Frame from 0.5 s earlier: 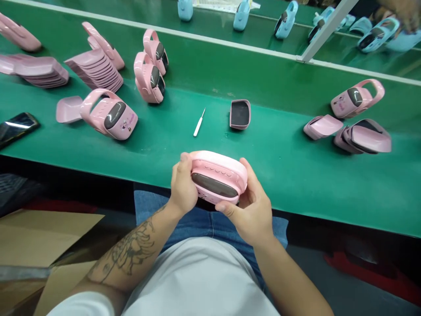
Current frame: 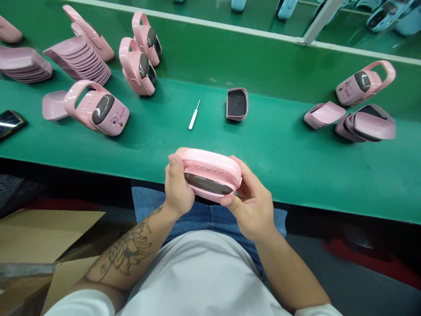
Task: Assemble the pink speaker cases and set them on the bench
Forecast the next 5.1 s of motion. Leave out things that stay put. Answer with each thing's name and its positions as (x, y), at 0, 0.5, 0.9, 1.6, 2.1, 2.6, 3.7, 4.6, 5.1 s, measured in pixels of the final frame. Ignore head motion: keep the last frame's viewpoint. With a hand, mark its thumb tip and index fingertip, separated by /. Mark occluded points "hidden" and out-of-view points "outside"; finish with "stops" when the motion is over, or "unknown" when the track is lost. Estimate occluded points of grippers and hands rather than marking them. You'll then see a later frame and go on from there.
pink speaker case with handle: (210, 176) (216, 165) (212, 164) (210, 168) (236, 158) (233, 154) (262, 109) (310, 43) (310, 43)
pink speaker case with handle: (147, 38) (147, 38) (147, 38) (147, 38) (147, 38) (147, 38) (147, 38) (147, 38) (177, 21)
pink cover with black lining: (237, 104) (237, 104) (237, 104) (237, 104) (237, 104) (237, 104) (237, 104) (246, 88) (285, 81)
right hand: (220, 196)/(227, 160) (253, 166)/(228, 147) (242, 166)/(223, 151) (255, 173)/(226, 154) (266, 151)/(240, 147) (262, 155)/(241, 144) (254, 124)/(284, 104) (237, 105)/(257, 79) (315, 73)/(286, 68)

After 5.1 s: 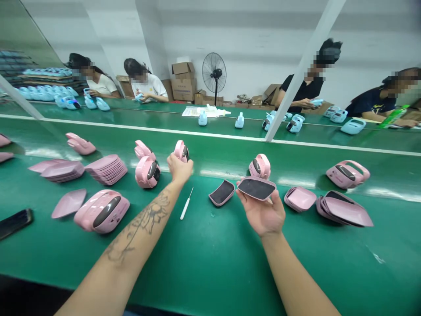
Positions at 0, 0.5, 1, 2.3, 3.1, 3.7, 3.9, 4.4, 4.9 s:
pink speaker case with handle: (184, 157) (194, 160) (218, 214) (197, 216) (210, 211) (212, 214) (213, 213) (213, 215) (210, 218)
pink cover with black lining: (257, 188) (265, 192) (260, 212) (208, 222) (215, 215) (216, 218) (217, 218) (216, 219) (213, 221)
right hand: (274, 188)/(254, 179) (293, 193)/(266, 176) (292, 223)/(254, 200) (193, 252)/(210, 201) (208, 235)/(216, 197) (204, 243)/(216, 199) (205, 240)/(214, 200) (203, 245)/(215, 201) (201, 249)/(210, 205)

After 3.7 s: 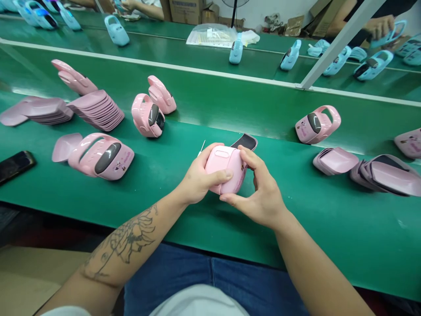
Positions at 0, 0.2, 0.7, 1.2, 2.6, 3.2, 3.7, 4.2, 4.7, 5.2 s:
pink speaker case with handle: (224, 169) (224, 169) (223, 171) (221, 172) (220, 176) (220, 175) (219, 174) (220, 177) (221, 173) (213, 176)
pink cover with black lining: (236, 174) (237, 173) (235, 175) (232, 176) (230, 182) (230, 182) (230, 179) (230, 182) (230, 173) (219, 173)
left hand: (234, 174)/(227, 148) (235, 174)/(226, 149) (236, 176)/(224, 149) (237, 180)/(221, 150) (237, 179)/(227, 155) (235, 173)/(225, 153) (233, 168)/(222, 151) (232, 168)/(220, 151) (225, 153)/(230, 154) (220, 155)/(223, 159)
right hand: (220, 198)/(241, 150) (221, 196)/(240, 152) (219, 200)/(240, 152) (217, 203)/(237, 156) (219, 200)/(234, 162) (216, 204)/(233, 158) (217, 213)/(234, 154) (216, 205)/(233, 154) (214, 198)/(216, 170) (213, 197)/(208, 173)

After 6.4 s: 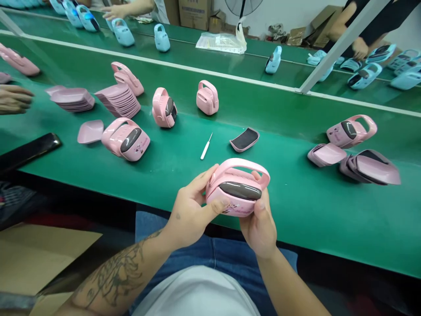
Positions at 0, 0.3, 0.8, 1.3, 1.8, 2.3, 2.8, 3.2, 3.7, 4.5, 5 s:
pink speaker case with handle: (237, 188) (242, 191) (243, 197) (240, 209) (233, 200) (234, 204) (229, 206) (231, 207) (235, 202) (234, 202) (226, 198)
pink cover with black lining: (234, 205) (239, 211) (239, 216) (236, 226) (229, 220) (230, 223) (226, 221) (228, 222) (230, 219) (230, 218) (222, 213)
left hand: (230, 197)/(222, 165) (235, 204)/(226, 168) (237, 213)/(227, 172) (233, 221)/(234, 185) (220, 209)/(220, 181) (215, 205)/(217, 187) (205, 195)/(213, 182) (208, 190)/(219, 184) (201, 185)/(224, 190) (211, 186)/(222, 192) (204, 171)/(218, 178)
right hand: (258, 195)/(252, 173) (261, 200)/(256, 176) (258, 206)/(255, 181) (264, 208)/(255, 199) (254, 222)/(255, 189) (256, 223)/(248, 193) (241, 224)/(242, 190) (247, 220)/(246, 191) (263, 215)/(243, 189) (261, 204)/(240, 190) (275, 210)/(244, 183)

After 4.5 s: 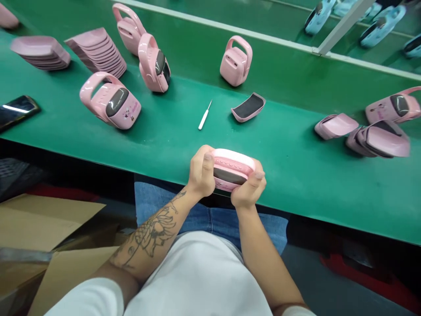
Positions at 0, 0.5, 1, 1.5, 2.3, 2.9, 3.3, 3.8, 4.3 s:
pink speaker case with handle: (232, 170) (222, 166) (252, 162) (248, 163) (233, 179) (239, 162) (240, 156) (244, 163) (233, 157)
pink cover with black lining: (226, 185) (219, 180) (270, 175) (273, 173) hidden hidden hidden hidden hidden
left hand: (207, 151)/(219, 161) (200, 137)/(215, 146) (264, 202)/(244, 142) (264, 196)/(242, 137) (242, 208)/(237, 158) (253, 187)/(239, 143) (256, 178)/(244, 138) (260, 183)/(243, 142) (238, 160)/(232, 136)
right hand: (261, 170)/(239, 159) (274, 175)/(244, 150) (280, 166)/(245, 147) (265, 170)/(246, 146) (232, 202)/(221, 159) (242, 178)/(228, 150) (245, 170)/(235, 139) (248, 178)/(233, 143) (233, 161)/(222, 138)

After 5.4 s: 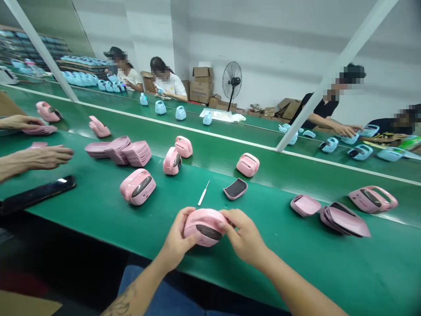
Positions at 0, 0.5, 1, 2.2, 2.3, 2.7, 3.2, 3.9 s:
pink speaker case with handle: (205, 227) (184, 203) (166, 184) stops
pink speaker case with handle: (247, 165) (247, 165) (247, 165) (247, 165) (247, 165) (255, 159) (238, 231) (199, 242)
pink cover with black lining: (203, 240) (186, 214) (173, 194) stops
pink cover with black lining: (236, 189) (236, 189) (235, 187) (297, 175) (299, 176) (310, 179) (271, 214) (227, 247)
right hand: (220, 221)/(213, 221) (233, 171)/(236, 166) (241, 178)/(243, 177) (299, 179)/(289, 172) (312, 180)/(295, 174) (331, 184)/(301, 171) (292, 221)/(260, 203) (226, 267)/(229, 227)

